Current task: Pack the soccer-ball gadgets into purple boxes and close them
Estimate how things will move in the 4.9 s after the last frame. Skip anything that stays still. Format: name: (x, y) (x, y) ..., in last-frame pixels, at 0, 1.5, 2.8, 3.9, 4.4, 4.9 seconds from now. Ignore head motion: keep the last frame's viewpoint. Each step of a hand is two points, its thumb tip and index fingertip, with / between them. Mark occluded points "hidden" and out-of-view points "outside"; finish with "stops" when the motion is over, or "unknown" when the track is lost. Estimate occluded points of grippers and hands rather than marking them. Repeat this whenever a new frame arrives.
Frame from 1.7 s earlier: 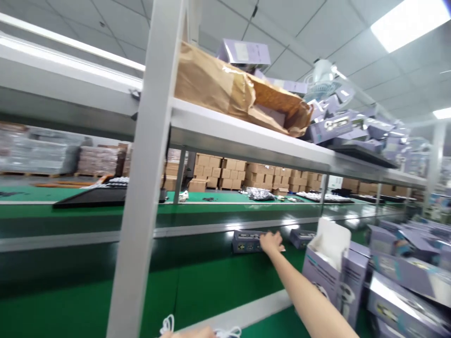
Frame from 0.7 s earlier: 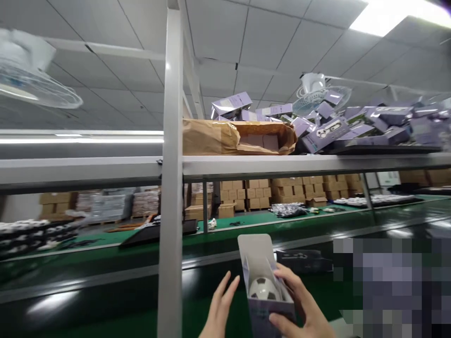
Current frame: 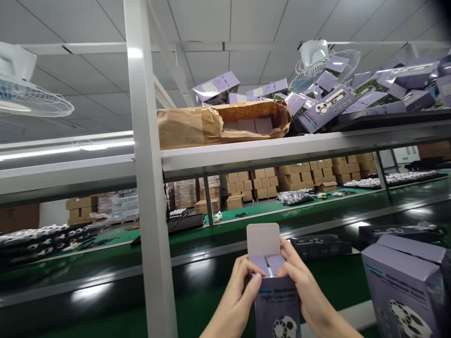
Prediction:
purple product box: (275, 300) (271, 314) (273, 318) (335, 330) stops
purple product box: (319, 247) (319, 247) (319, 247) (319, 247) (319, 247) (342, 216)
left hand: (260, 275)/(262, 281) (263, 299)/(257, 266) (260, 300)/(258, 277) unknown
right hand: (279, 267)/(274, 238) (274, 278)/(256, 271) (280, 307)/(282, 253) unknown

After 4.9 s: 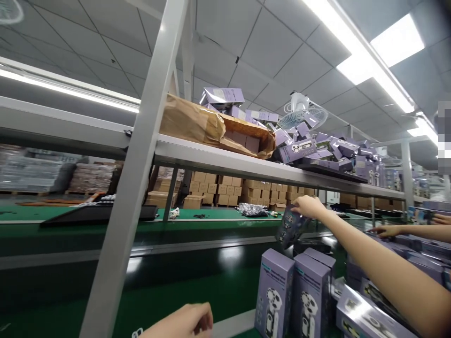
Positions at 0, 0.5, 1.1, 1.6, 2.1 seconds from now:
purple product box: (290, 228) (213, 287) (215, 287) (212, 291) (208, 295)
left hand: (211, 332)/(213, 336) (209, 275)/(199, 253) (217, 297)/(202, 250) (203, 263)/(206, 265) (199, 268)/(196, 254)
right hand: (291, 205)/(296, 209) (233, 241)/(226, 242) (241, 242)/(234, 227) (218, 254)/(216, 255) (212, 269)/(205, 258)

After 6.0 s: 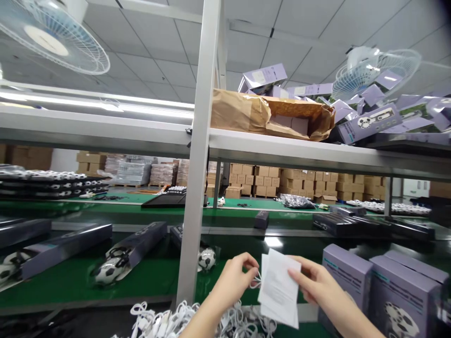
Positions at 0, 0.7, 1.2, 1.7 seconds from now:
white paper leaflet: (280, 287) (265, 264) (261, 256) (273, 262)
left hand: (257, 270)/(258, 271) (257, 256)/(262, 263) unknown

